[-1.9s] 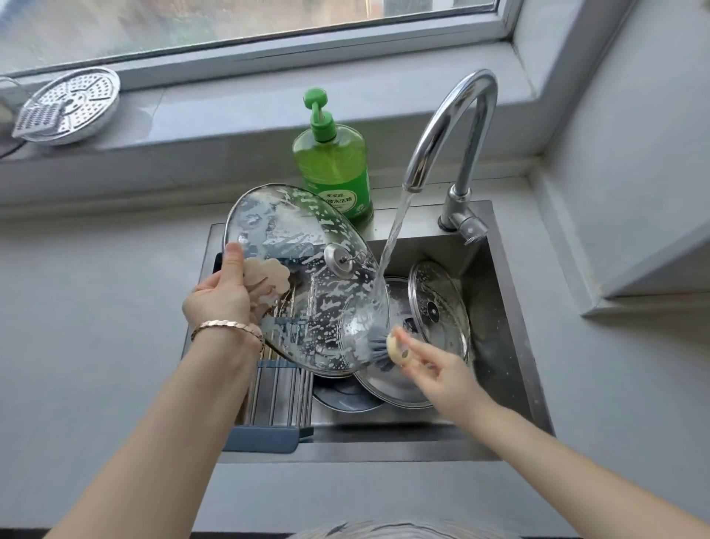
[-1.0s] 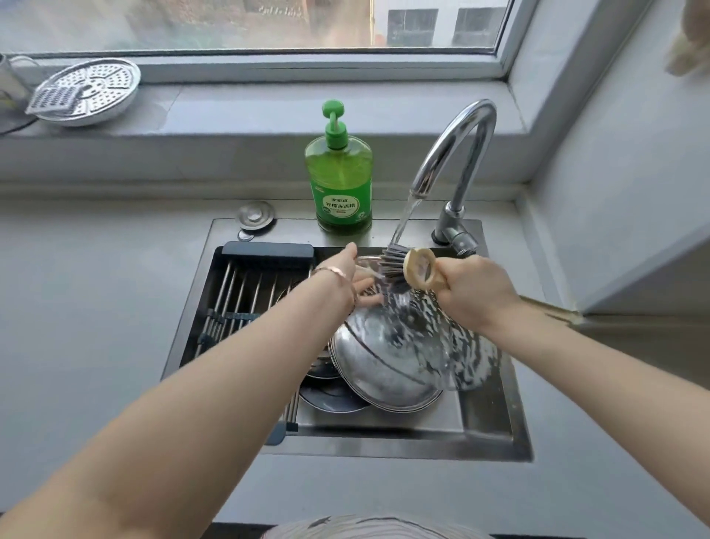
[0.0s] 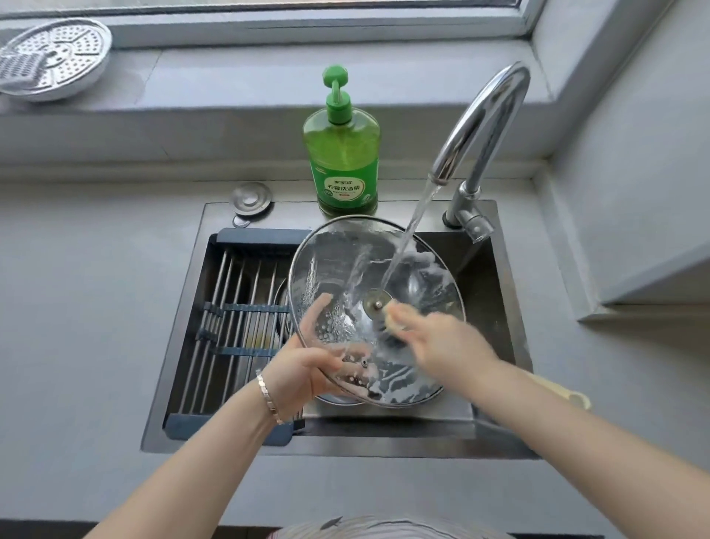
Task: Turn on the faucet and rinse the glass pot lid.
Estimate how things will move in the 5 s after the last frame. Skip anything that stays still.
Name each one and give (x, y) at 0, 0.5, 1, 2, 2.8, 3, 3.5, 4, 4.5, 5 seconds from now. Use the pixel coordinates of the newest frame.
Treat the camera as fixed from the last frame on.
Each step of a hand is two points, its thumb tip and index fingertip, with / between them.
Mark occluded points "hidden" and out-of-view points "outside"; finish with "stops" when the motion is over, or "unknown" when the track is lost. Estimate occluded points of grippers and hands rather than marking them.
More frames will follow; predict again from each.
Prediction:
large glass lid with metal knob: (376, 309) (385, 305) (410, 293) (362, 295) (365, 310) (384, 328) (400, 336) (378, 330) (413, 305) (400, 345)
dish brush with cream handle: (399, 325) (423, 282) (354, 289) (410, 336) (426, 343) (441, 281) (369, 267) (496, 381) (522, 261) (498, 322)
left hand: (343, 373)/(341, 291) (347, 375)/(346, 290) (365, 365)/(373, 291) (327, 361)/(314, 278) (315, 366)/(305, 278) (327, 376)/(323, 285) (350, 377)/(349, 288) (321, 365)/(318, 280) (346, 343)/(349, 335) (323, 339)/(323, 336)
right hand: (404, 322)/(386, 300) (421, 281)/(406, 260) (359, 299)/(337, 264) (414, 341)/(388, 315) (431, 349)/(404, 324) (448, 283)/(428, 263) (370, 277)/(357, 251) (446, 313)/(448, 331) (480, 265)/(486, 269) (466, 336)/(479, 347)

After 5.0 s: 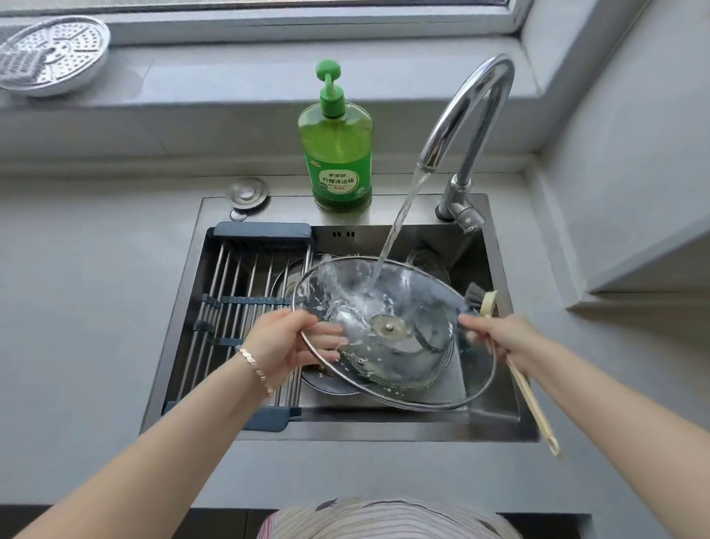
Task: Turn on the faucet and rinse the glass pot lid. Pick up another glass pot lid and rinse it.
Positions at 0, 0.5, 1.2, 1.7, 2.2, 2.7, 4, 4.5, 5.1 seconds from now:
large glass lid with metal knob: (393, 330) (352, 284) (396, 317) (321, 275) (392, 287) (370, 320) (267, 327) stops
dish brush with cream handle: (488, 309) (409, 296) (525, 281) (412, 296) (497, 227) (464, 282) (329, 306) (451, 325) (500, 319)
glass lid with black knob: (428, 272) (428, 272) (428, 272) (428, 272) (428, 272) (428, 272) (428, 272) (428, 272) (437, 305)
left hand: (317, 324)/(317, 320) (347, 281)/(348, 278) (301, 299)/(325, 314) (230, 222)/(256, 236) (313, 289)/(330, 298) (287, 285)/(300, 306) (230, 314)/(217, 305) (404, 323)/(399, 323) (417, 323)/(417, 297)
right hand: (457, 323)/(470, 334) (385, 328)/(395, 314) (472, 286)/(490, 289) (388, 294)/(382, 304) (456, 243)/(475, 255) (441, 294)/(448, 311) (321, 320)/(330, 327) (454, 346)/(462, 350) (500, 334)/(502, 331)

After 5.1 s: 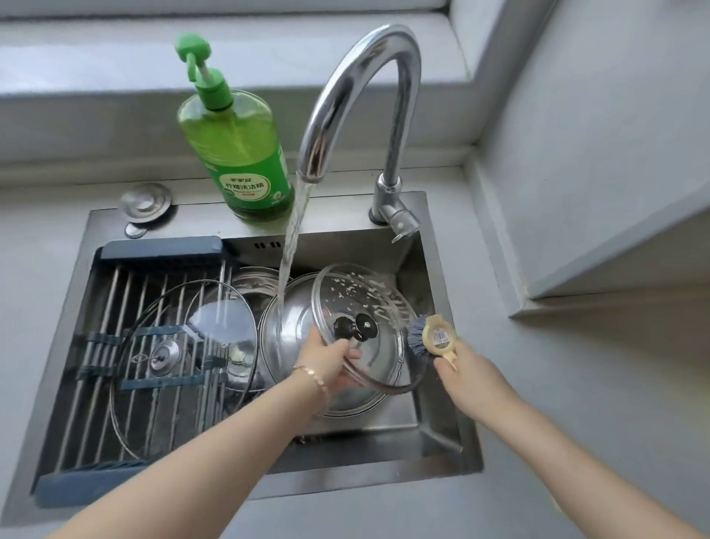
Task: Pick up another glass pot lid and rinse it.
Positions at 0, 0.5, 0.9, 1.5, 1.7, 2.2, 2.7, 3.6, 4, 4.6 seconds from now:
dish brush with cream handle: (437, 337) (323, 292) (308, 329) (272, 270) (327, 266) (346, 365) (380, 325) (303, 261) (278, 261) (310, 296)
glass lid with black knob: (366, 328) (285, 344) (275, 340) (296, 350) (273, 337) (295, 366) (344, 363) (279, 337) (274, 351) (231, 305)
left hand: (345, 350)/(343, 320) (247, 389)/(216, 307) (227, 397)/(217, 300) (245, 396)/(232, 304) (245, 378)/(206, 294) (263, 383)/(265, 345) (308, 337)/(267, 318) (196, 266)/(228, 297) (222, 274)/(241, 307) (132, 262)/(154, 298)
right hand: (437, 356)/(441, 349) (337, 308)/(316, 262) (326, 340)/(304, 295) (288, 290)/(270, 246) (344, 281)/(319, 240) (344, 405)/(345, 356) (384, 360)/(395, 351) (298, 265)/(309, 231) (261, 277)/(282, 222) (301, 303)/(311, 276)

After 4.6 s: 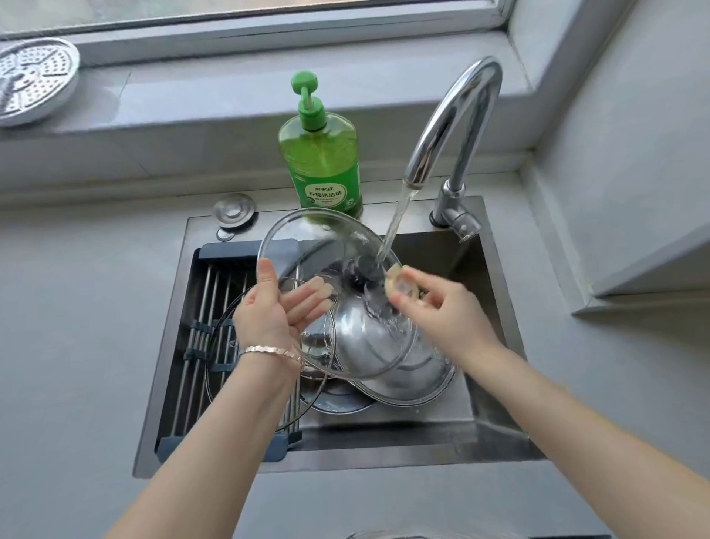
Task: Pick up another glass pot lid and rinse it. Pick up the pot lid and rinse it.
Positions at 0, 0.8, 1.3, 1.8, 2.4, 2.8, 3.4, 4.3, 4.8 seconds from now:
dish brush with cream handle: (397, 287) (407, 327) (506, 273) (467, 297) (364, 340) (307, 279) (309, 280) (464, 367) (455, 342)
glass lid with black knob: (337, 292) (313, 289) (401, 307) (374, 308) (275, 368) (262, 328) (260, 321) (250, 319) (250, 319)
steel lid with black knob: (394, 347) (394, 347) (394, 347) (394, 347) (394, 347) (394, 347) (394, 347) (399, 337) (402, 311)
left hand: (266, 255)/(282, 284) (245, 264)/(261, 287) (319, 307)/(341, 315) (306, 293)/(311, 310) (185, 352)/(189, 371) (220, 332)/(220, 347) (232, 341)/(219, 329) (383, 370)/(381, 376) (384, 316)/(387, 323)
right hand: (392, 292)/(396, 270) (396, 328)/(400, 313) (467, 274)/(463, 275) (436, 306)/(433, 305) (341, 350)/(344, 366) (287, 295)/(294, 294) (307, 291)/(299, 301) (479, 386)/(468, 390) (464, 358)/(451, 354)

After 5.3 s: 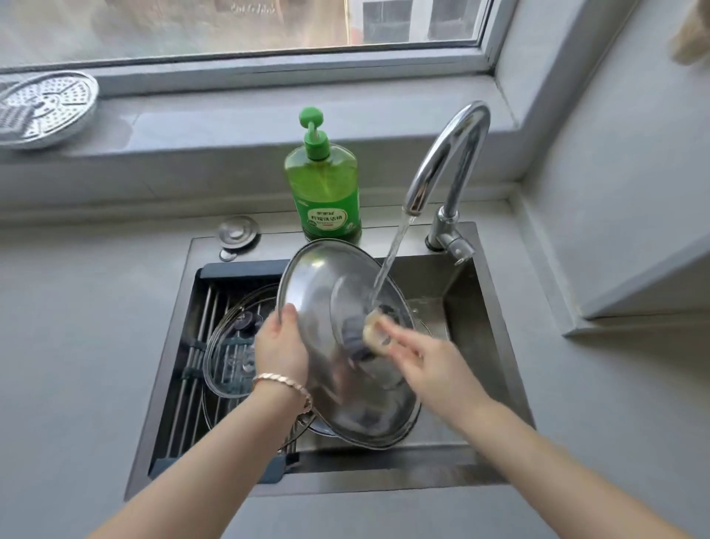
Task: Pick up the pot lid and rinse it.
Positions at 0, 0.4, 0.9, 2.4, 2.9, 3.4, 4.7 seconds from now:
dish brush with cream handle: (373, 332) (368, 269) (349, 252) (418, 253) (374, 309) (329, 313) (317, 284)
steel lid with black knob: (349, 342) (345, 341) (354, 344) (383, 347) (379, 333) (389, 347) (362, 306)
left hand: (288, 299)/(309, 315) (278, 290)/(295, 318) (300, 280)/(307, 315) (332, 348)/(334, 368) (326, 363)/(320, 330) (332, 376)/(338, 335) (304, 306)/(308, 297)
right hand: (390, 343)/(375, 310) (378, 269)/(370, 252) (363, 257)/(353, 236) (415, 289)/(429, 241) (389, 320)/(369, 309) (345, 328)/(326, 317) (334, 302)/(317, 276)

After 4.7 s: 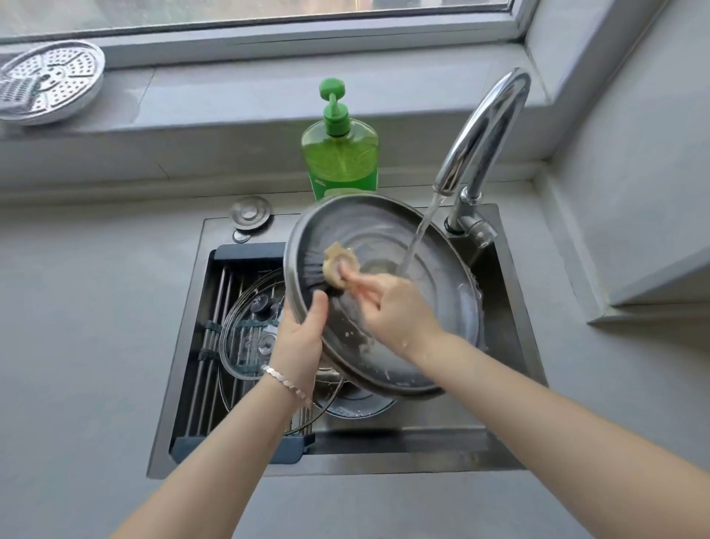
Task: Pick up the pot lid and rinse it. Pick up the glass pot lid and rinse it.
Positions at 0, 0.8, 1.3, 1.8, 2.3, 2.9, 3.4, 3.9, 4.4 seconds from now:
dish brush with cream handle: (338, 268) (378, 335) (402, 346) (461, 289) (516, 322) (521, 306) (426, 365) (323, 265) (297, 224)
steel lid with black knob: (384, 291) (355, 259) (360, 252) (356, 302) (392, 344) (406, 334) (344, 353) (258, 340) (285, 307)
left hand: (325, 290)/(329, 281) (296, 276)/(285, 262) (297, 278)/(284, 260) (287, 307)/(285, 291) (314, 331)/(313, 327) (326, 328)/(322, 332) (224, 287)/(209, 312) (147, 374)/(150, 382) (223, 374)/(228, 372)
right hand: (356, 286)/(338, 260) (392, 349)/(371, 325) (422, 364)/(402, 334) (474, 309)/(463, 284) (478, 340)/(493, 351) (491, 328)/(504, 344) (418, 388)/(437, 408) (328, 296)/(335, 293) (311, 239)/(315, 239)

